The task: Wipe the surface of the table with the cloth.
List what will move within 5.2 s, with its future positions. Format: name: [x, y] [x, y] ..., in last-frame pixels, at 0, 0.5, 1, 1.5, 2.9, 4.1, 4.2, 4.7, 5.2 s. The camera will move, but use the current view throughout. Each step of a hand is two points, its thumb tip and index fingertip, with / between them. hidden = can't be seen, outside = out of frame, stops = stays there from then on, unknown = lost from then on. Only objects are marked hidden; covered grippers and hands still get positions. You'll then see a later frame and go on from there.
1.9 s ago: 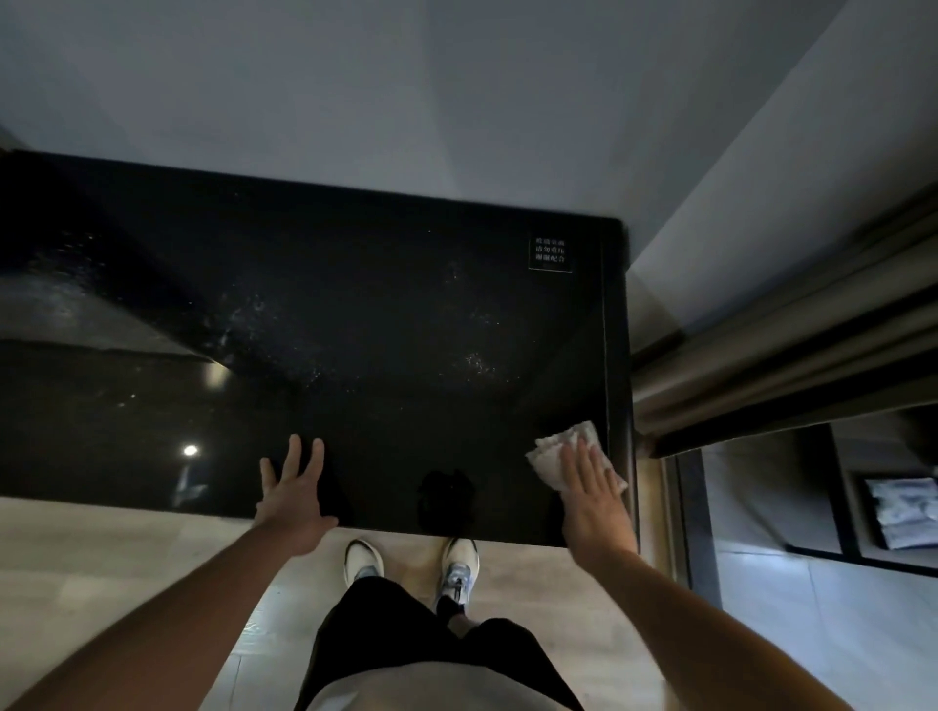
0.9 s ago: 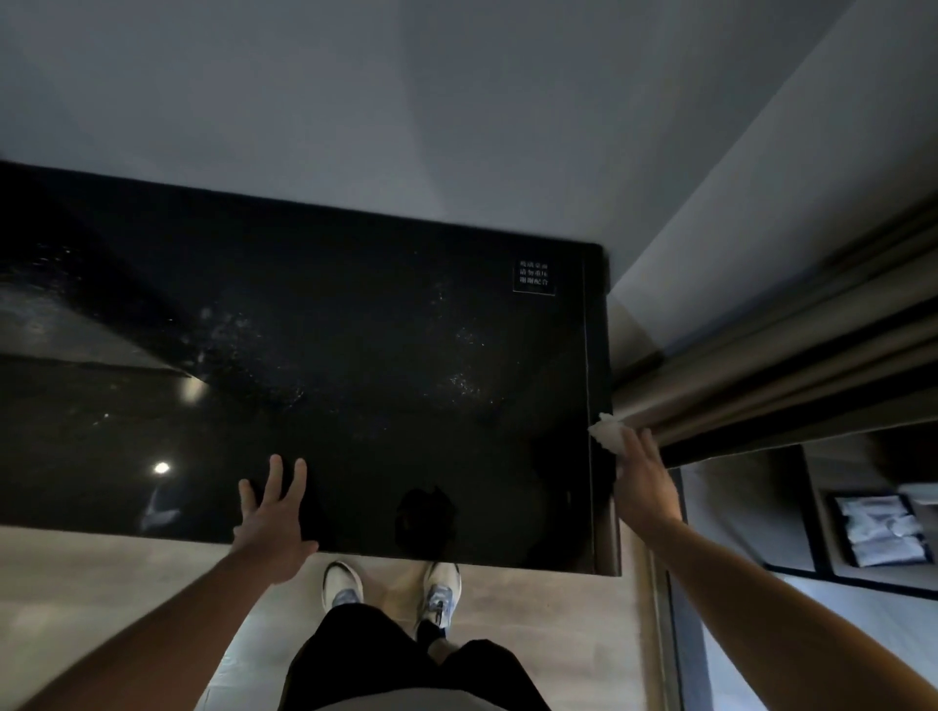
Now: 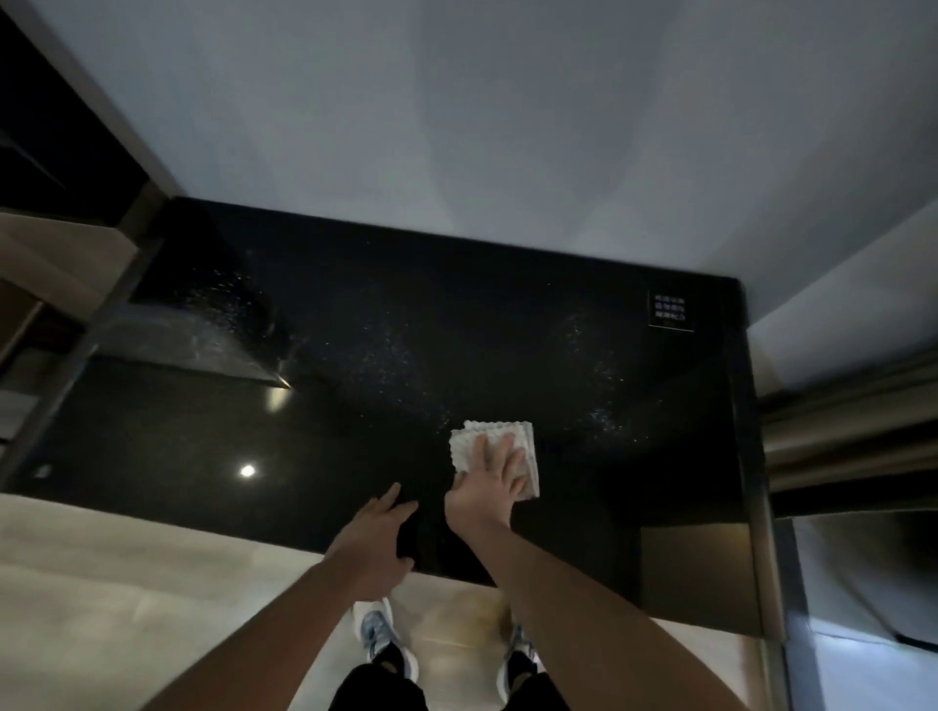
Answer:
white cleaning cloth: [495, 457] [585, 481] [525, 453] [399, 425] [364, 422] outside [8, 295] [258, 376] [94, 330]
left hand: [412, 554]/[416, 492] [251, 513]/[259, 460] [200, 493]/[209, 458] [119, 453]/[118, 394] [65, 456]/[61, 374] outside outside [46, 428]/[50, 369] [20, 441]/[45, 398]
right hand: [460, 474]/[485, 430] [560, 490]/[575, 463] [486, 456]/[515, 431] [370, 432]/[400, 404] [344, 410]/[382, 401] outside [12, 298]/[18, 294] [252, 381]/[275, 371] [95, 351]/[108, 316]

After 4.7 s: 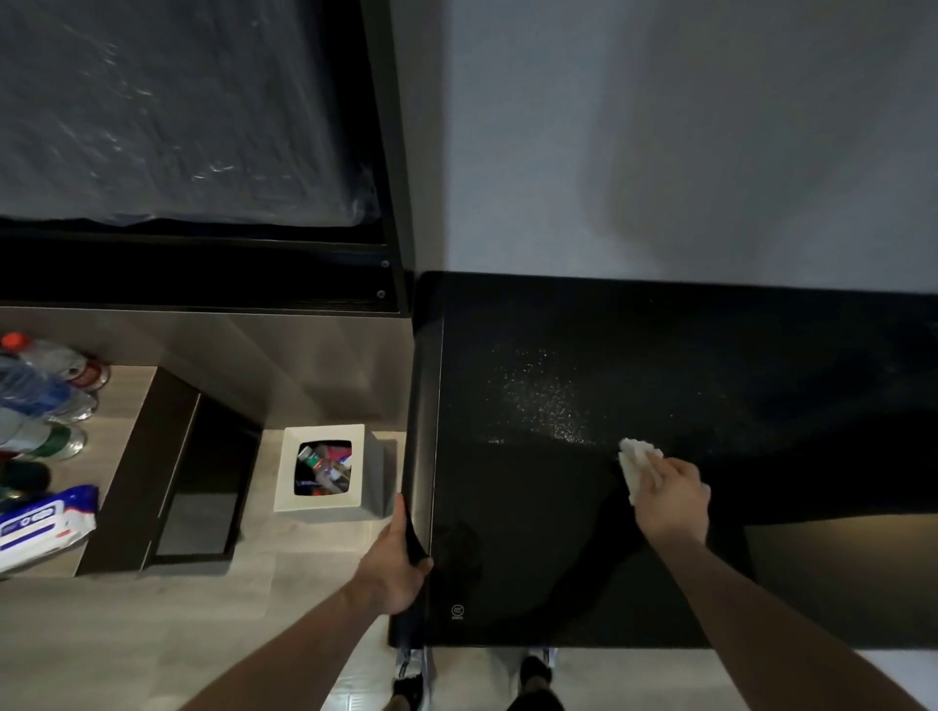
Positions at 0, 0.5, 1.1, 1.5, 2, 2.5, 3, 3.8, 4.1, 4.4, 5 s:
white cleaning cloth: [639, 465] [456, 439] [473, 447] [467, 433] [544, 432] [654, 439] [777, 450] [920, 452] outside outside outside
left hand: [430, 560]/[392, 488] [412, 581]/[389, 522] [466, 511]/[465, 444] [498, 466]/[480, 417] [579, 461]/[559, 419] [691, 486]/[672, 432] [820, 491]/[793, 441] outside outside outside outside
right hand: [650, 472]/[650, 455] [469, 464]/[464, 421] [550, 537]/[562, 480] [663, 578]/[688, 519] [750, 578]/[775, 522] [839, 587]/[873, 544] outside outside outside outside outside

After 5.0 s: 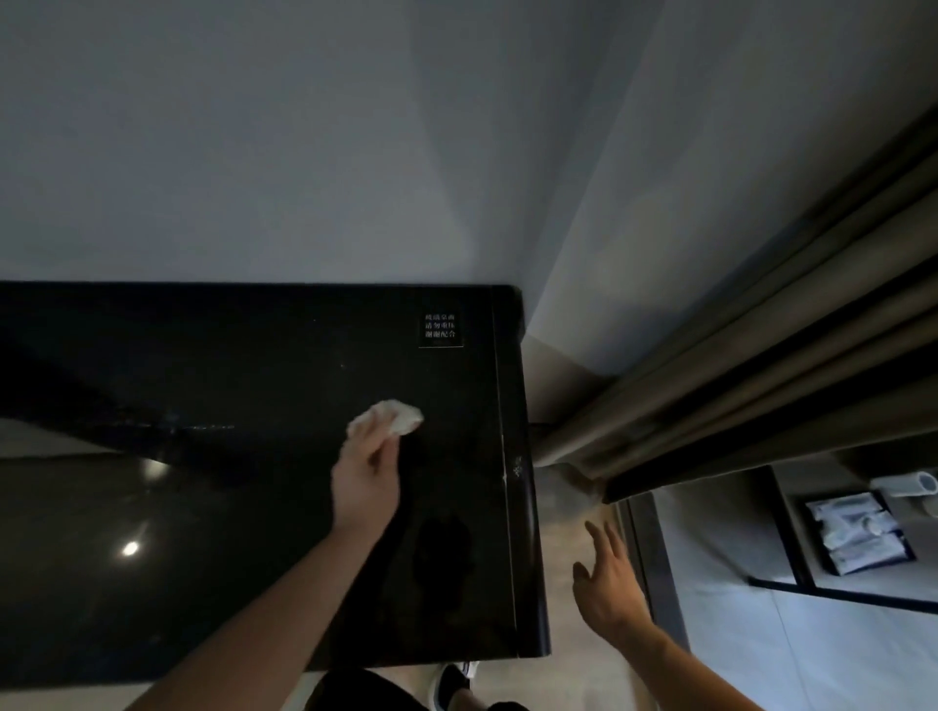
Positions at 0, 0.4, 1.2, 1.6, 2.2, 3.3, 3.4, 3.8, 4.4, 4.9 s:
white cleaning cloth: [385, 421] [416, 440] [466, 434] [487, 466] [526, 439] [559, 418] [514, 418] [505, 439] [293, 453] [392, 465]
left hand: [390, 440]/[391, 413] [439, 462]/[449, 438] [483, 448]/[491, 430] [415, 488]/[413, 440] [308, 582]/[291, 471] [285, 591]/[293, 476] [284, 590]/[288, 483] [255, 593]/[234, 505] [54, 641]/[29, 553] outside
right hand: [575, 565]/[588, 519] [572, 563]/[582, 519] [594, 571]/[603, 526] [500, 496]/[517, 441] [539, 455]/[525, 431] [559, 460]/[550, 417] [520, 450]/[506, 413] [494, 467]/[504, 422] [281, 492]/[276, 435] [361, 486]/[373, 435]

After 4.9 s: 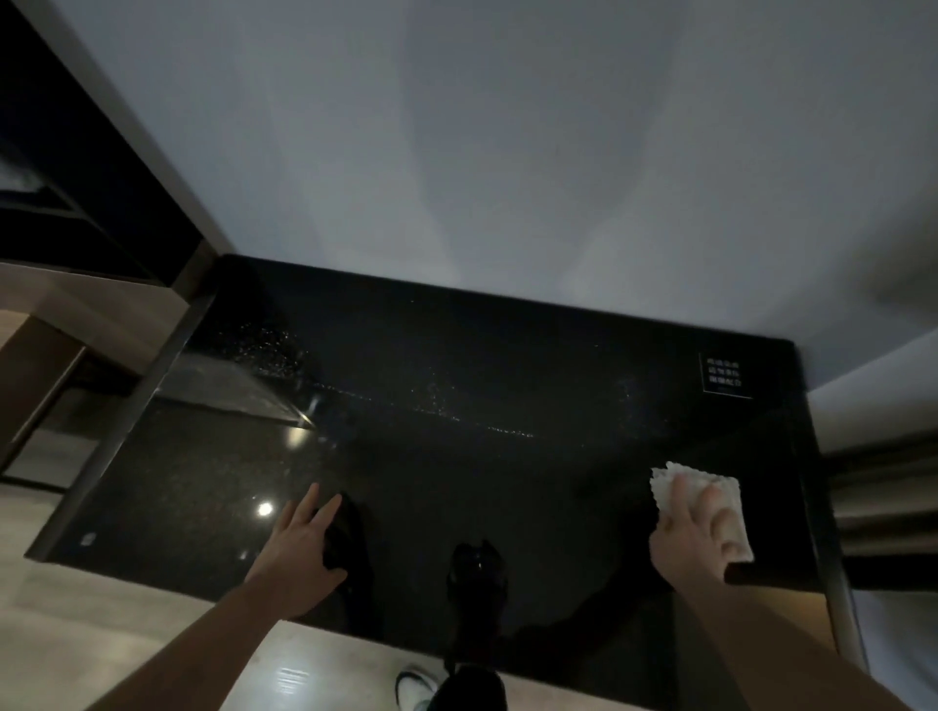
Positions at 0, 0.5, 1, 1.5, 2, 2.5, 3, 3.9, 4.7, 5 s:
white cleaning cloth: [702, 509] [563, 443] [479, 429] [370, 402] [429, 424] [408, 402] [274, 372] [171, 336] [116, 382] [84, 340]
left hand: [349, 572]/[336, 488] [334, 532]/[321, 461] [292, 497]/[289, 429] [146, 488]/[163, 418] [141, 494]/[161, 413] [136, 487]/[160, 413] [68, 469]/[94, 409] [68, 478]/[99, 439] [81, 498]/[111, 478] [69, 509]/[103, 482]
right hand: [660, 522]/[675, 473] [524, 455]/[547, 417] [485, 442]/[510, 407] [354, 413]/[394, 391] [409, 441]/[448, 414] [375, 403]/[419, 391] [251, 380]/[283, 358] [166, 350]/[188, 330] [99, 387]/[117, 366] [93, 345]/[104, 328]

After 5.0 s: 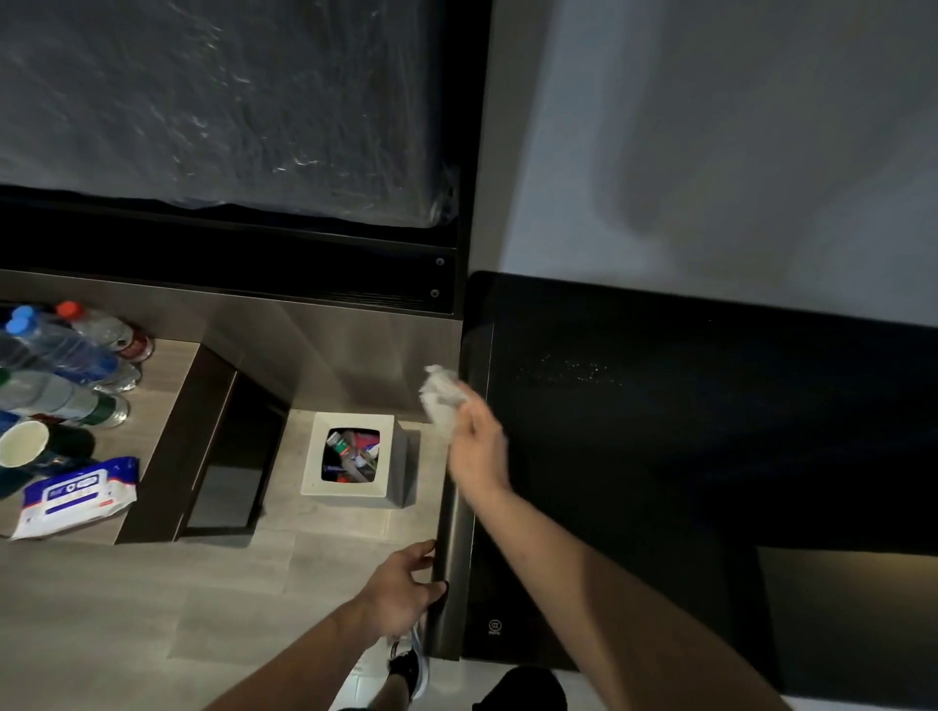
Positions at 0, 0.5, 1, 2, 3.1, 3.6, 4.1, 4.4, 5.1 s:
white cleaning cloth: [443, 399] [602, 453] [401, 411] [525, 452] [541, 376] [656, 408] [746, 415] [774, 413] outside
left hand: [442, 592]/[435, 550] [444, 571]/[444, 522] [410, 586]/[420, 549] [557, 516]/[542, 449] [582, 405]/[567, 366] [697, 442]/[677, 397] [791, 456]/[764, 404] [823, 456]/[793, 403] outside
right hand: [463, 406]/[455, 382] [588, 472]/[592, 442] [428, 407]/[415, 386] [689, 569]/[699, 511] [769, 592]/[789, 537] [902, 621]/[906, 559] outside outside outside

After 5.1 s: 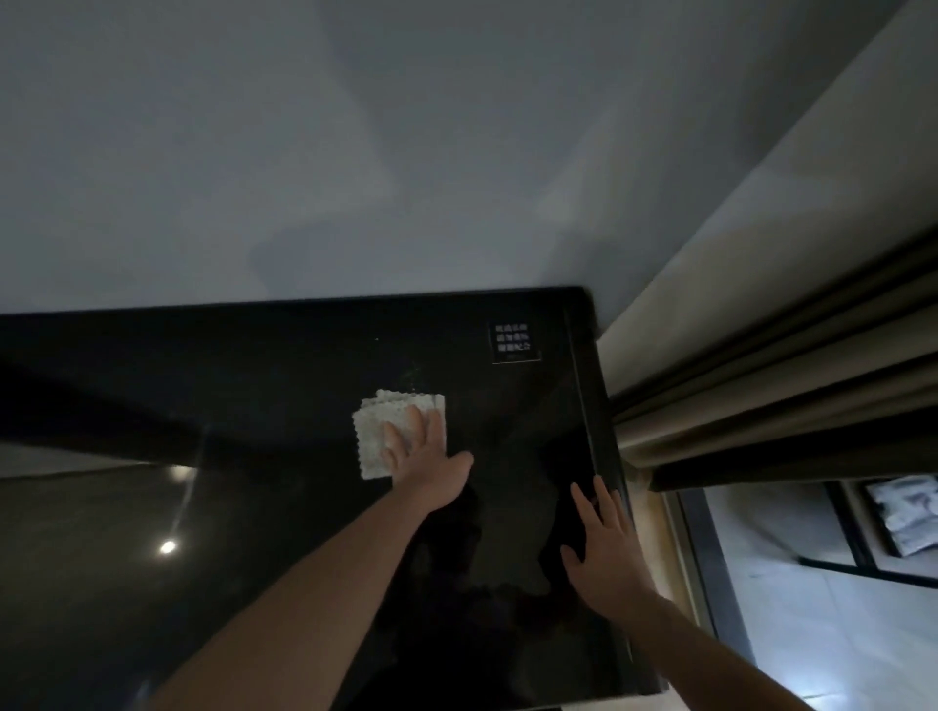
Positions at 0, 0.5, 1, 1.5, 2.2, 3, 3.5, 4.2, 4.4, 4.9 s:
white cleaning cloth: [400, 432] [543, 437] [545, 427] [636, 388] [612, 415] [570, 425] [680, 402] [571, 400] [555, 393] [409, 417]
left hand: [468, 455]/[434, 406] [533, 449]/[523, 416] [425, 552]/[367, 489] [429, 554]/[369, 488] [428, 557]/[370, 487] [428, 557]/[370, 485] [428, 557]/[369, 485] [426, 555]/[370, 483] [424, 556]/[369, 481] [352, 597]/[365, 510]
right hand: [563, 542]/[579, 478] [578, 505]/[589, 440] [525, 461]/[516, 408] [659, 429]/[637, 393] [634, 450]/[603, 413] [583, 468]/[552, 430] [689, 431]/[670, 383] [575, 436]/[575, 395] [545, 429]/[550, 388] [429, 437]/[407, 408]

